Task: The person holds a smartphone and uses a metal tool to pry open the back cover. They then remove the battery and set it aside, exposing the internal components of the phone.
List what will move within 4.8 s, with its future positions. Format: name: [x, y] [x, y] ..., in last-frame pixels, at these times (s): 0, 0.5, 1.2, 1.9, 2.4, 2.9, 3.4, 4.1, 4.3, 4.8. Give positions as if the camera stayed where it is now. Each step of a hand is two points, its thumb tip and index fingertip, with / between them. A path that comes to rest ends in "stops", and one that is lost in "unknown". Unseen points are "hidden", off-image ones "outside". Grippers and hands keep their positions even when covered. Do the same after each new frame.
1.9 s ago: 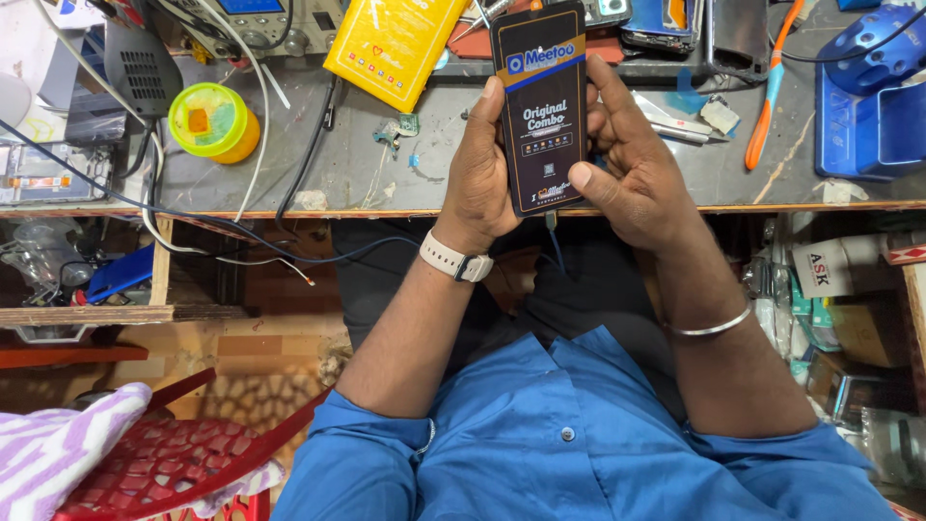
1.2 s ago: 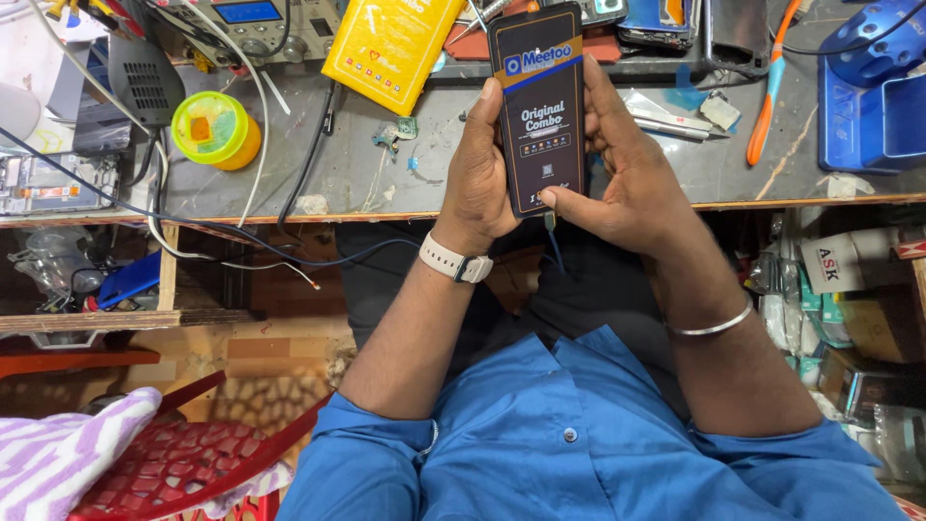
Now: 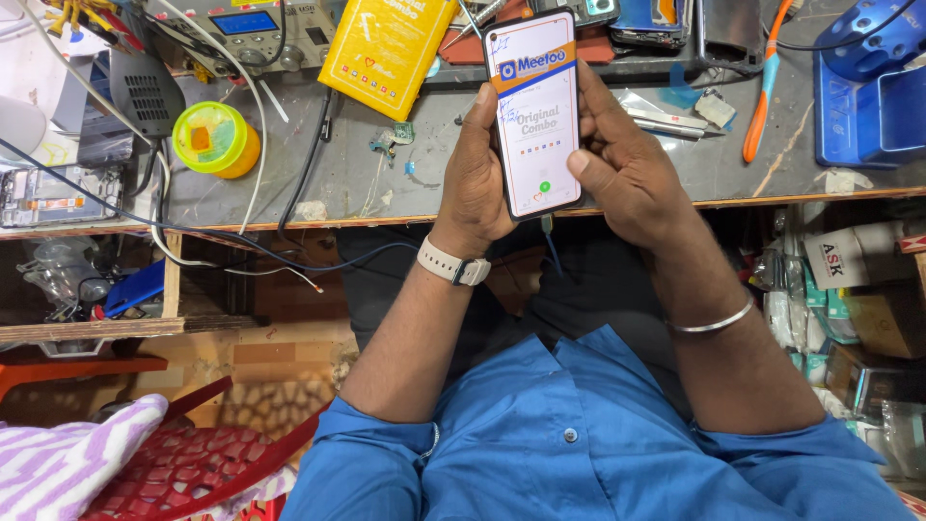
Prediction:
right hand: [570, 160]/[579, 61] [579, 155]/[579, 65] [533, 188]/[593, 67] [575, 183]/[584, 65] [546, 174]/[586, 60] [535, 170]/[568, 71] [572, 149]/[569, 69] [540, 168]/[562, 69] [577, 175]/[567, 69] [568, 195]/[577, 71]

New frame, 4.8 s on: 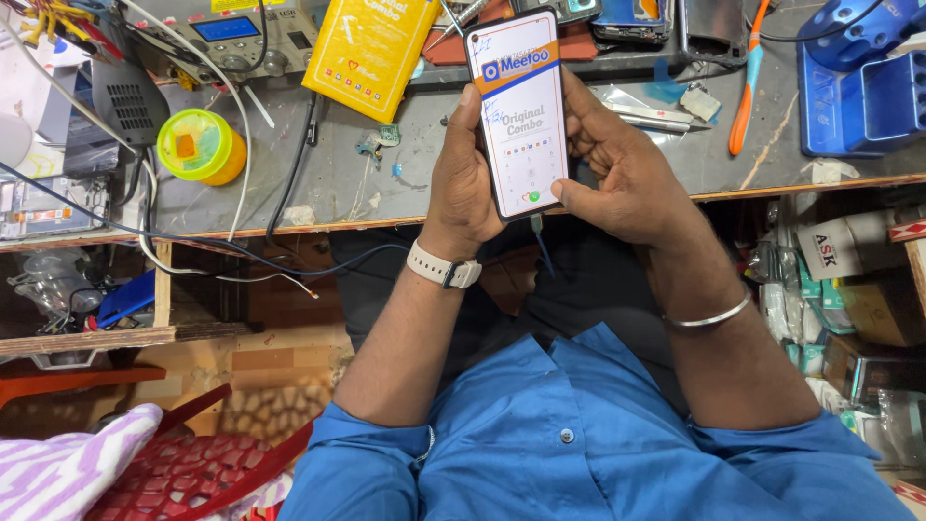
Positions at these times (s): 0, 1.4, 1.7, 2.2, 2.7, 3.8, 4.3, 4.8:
smartphone body: [521, 114] [498, 105] [512, 107] [482, 116] [500, 123] [475, 119] [456, 125] [483, 121]
yellow-backed display panel: [521, 114] [498, 105] [512, 107] hidden hidden hidden hidden hidden
yellow-edged phone battery: hidden hidden hidden [500, 125] [507, 149] [484, 139] [467, 141] [490, 143]
left hand: [463, 92]/[526, 75] [434, 92]/[506, 56] [448, 95]/[506, 66] [464, 95]/[511, 71] [456, 77]/[537, 83] [447, 93]/[505, 57] [395, 98]/[478, 55] [418, 87]/[513, 65]
right hand: [554, 191]/[559, 65] [552, 156]/[562, 98] [536, 161]/[527, 129] [490, 195]/[493, 121] [526, 99]/[533, 79] [504, 227]/[521, 227] [488, 297]/[514, 280] [512, 171]/[535, 134]

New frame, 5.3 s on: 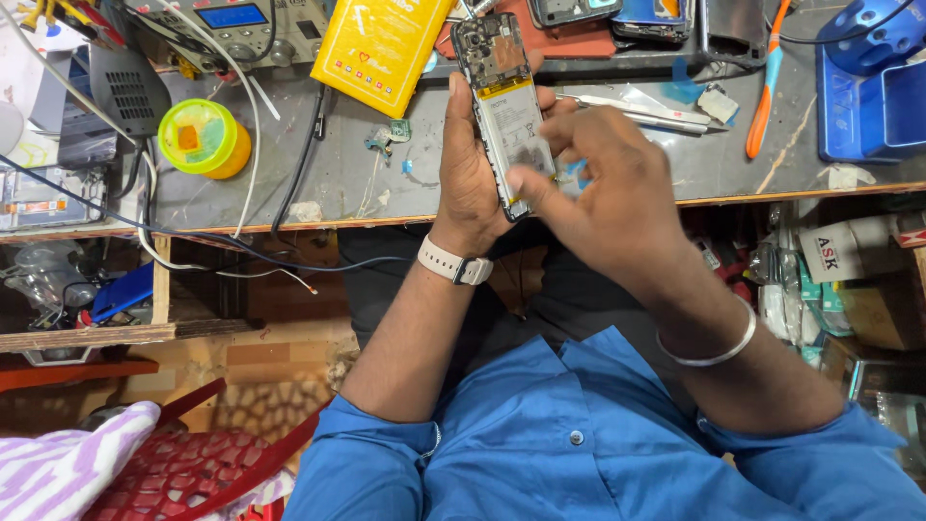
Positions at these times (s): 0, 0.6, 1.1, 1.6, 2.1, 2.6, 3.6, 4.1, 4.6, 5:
smartphone body: [505, 116] [518, 116] [511, 115] [509, 114] [522, 116] [523, 117] [522, 116] [531, 121] [501, 110] [500, 116]
yellow-edged phone battery: [514, 136] [526, 142] [532, 135] [652, 116] [623, 167] stops
left hand: [445, 86]/[531, 60] [467, 81]/[544, 66] [452, 73]/[545, 64] [449, 75]/[539, 60] [463, 76]/[557, 60] [470, 73]/[551, 86] [476, 79]/[553, 79] [485, 68]/[571, 77] [430, 86]/[519, 56] [428, 93]/[522, 52]
right hand: [515, 179]/[547, 132] [543, 59]/[558, 66] [558, 66]/[576, 67] [674, 56]/[705, 10] [577, 77]/[595, 49] [518, 85]/[533, 38] [521, 85]/[539, 47] [534, 85]/[533, 33] [505, 222]/[565, 150] [505, 214]/[571, 127]

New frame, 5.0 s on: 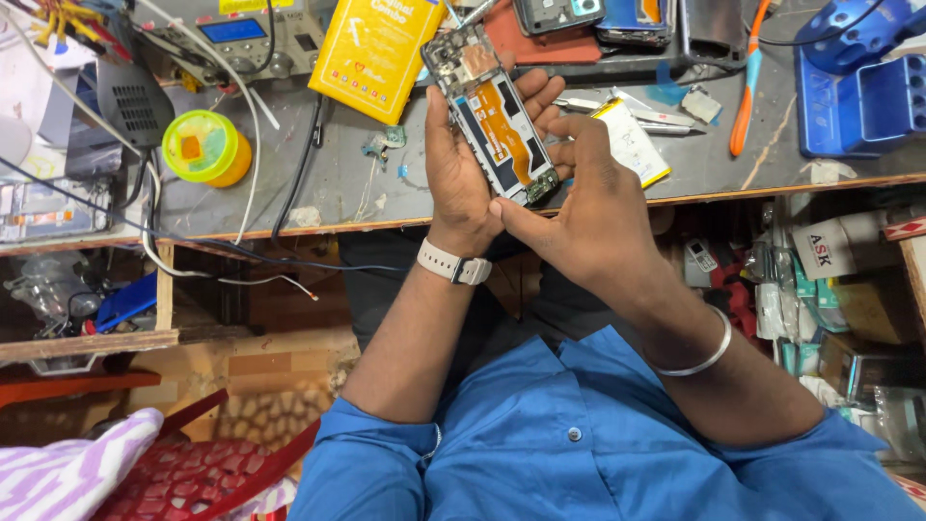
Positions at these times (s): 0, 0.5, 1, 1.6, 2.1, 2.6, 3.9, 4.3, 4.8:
smartphone body: [492, 116] [510, 87] [607, 57] [606, 142] [591, 117] [572, 128] stops
yellow-backed display panel: hidden [473, 126] [487, 120] [447, 161] [480, 204] [474, 190] [568, 351] [448, 329] [443, 323]
small red pull tab: hidden hidden [464, 44] [410, 85] [442, 137] hidden hidden [485, 412] [483, 416]
left hand: [423, 95]/[511, 54] [422, 96]/[512, 58] [422, 92]/[508, 64] [389, 133]/[441, 93] [452, 190]/[461, 172] [449, 195]/[458, 177] [479, 363]/[574, 373] [387, 349]/[487, 326] [405, 343]/[478, 313]
right hand: [499, 209]/[559, 124] [513, 185]/[590, 117] [601, 155]/[695, 79] [635, 216]/[685, 143] [645, 160]/[660, 81] [577, 235]/[603, 190] [636, 298]/[617, 282] [508, 428]/[516, 400] [487, 429]/[486, 411]

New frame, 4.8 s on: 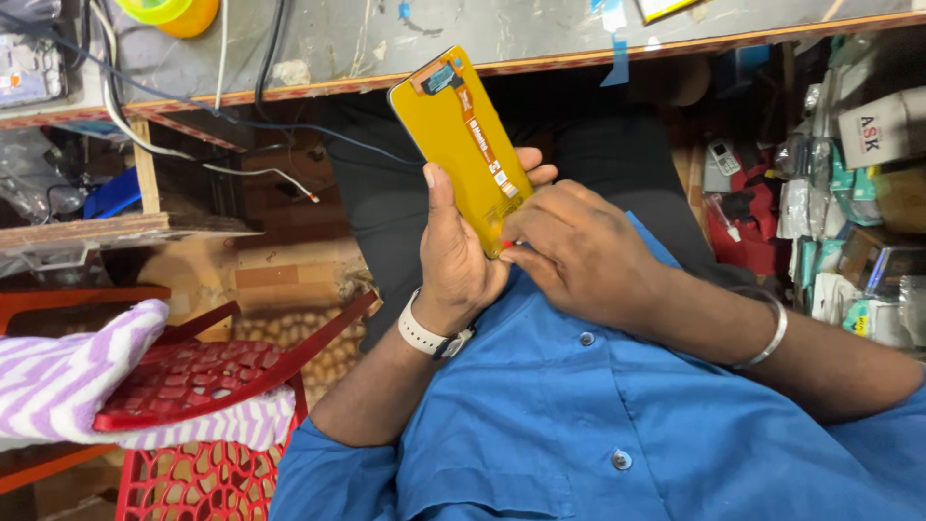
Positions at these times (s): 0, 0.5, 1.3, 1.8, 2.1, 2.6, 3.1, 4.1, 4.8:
yellow-backed display panel: [464, 152] [460, 156] [485, 153] [493, 145] [496, 157] [485, 150] [472, 97] [437, 41] [442, 41]
small red pull tab: [508, 246] [628, 127] outside stops
left hand: [424, 174]/[502, 141] [423, 176]/[498, 138] [440, 160]/[519, 126] [456, 147]/[514, 131] [471, 156]/[510, 145] [460, 145]/[487, 133] [465, 132]/[489, 141] [446, 83]/[459, 87] [500, 157]/[504, 156]
right hand: [511, 258]/[511, 239] [520, 281]/[523, 270] outside [542, 187]/[529, 165] [543, 193]/[524, 174] [537, 204]/[515, 171] [561, 83]/[521, 82] [527, 154]/[506, 167] [510, 177]/[503, 179]

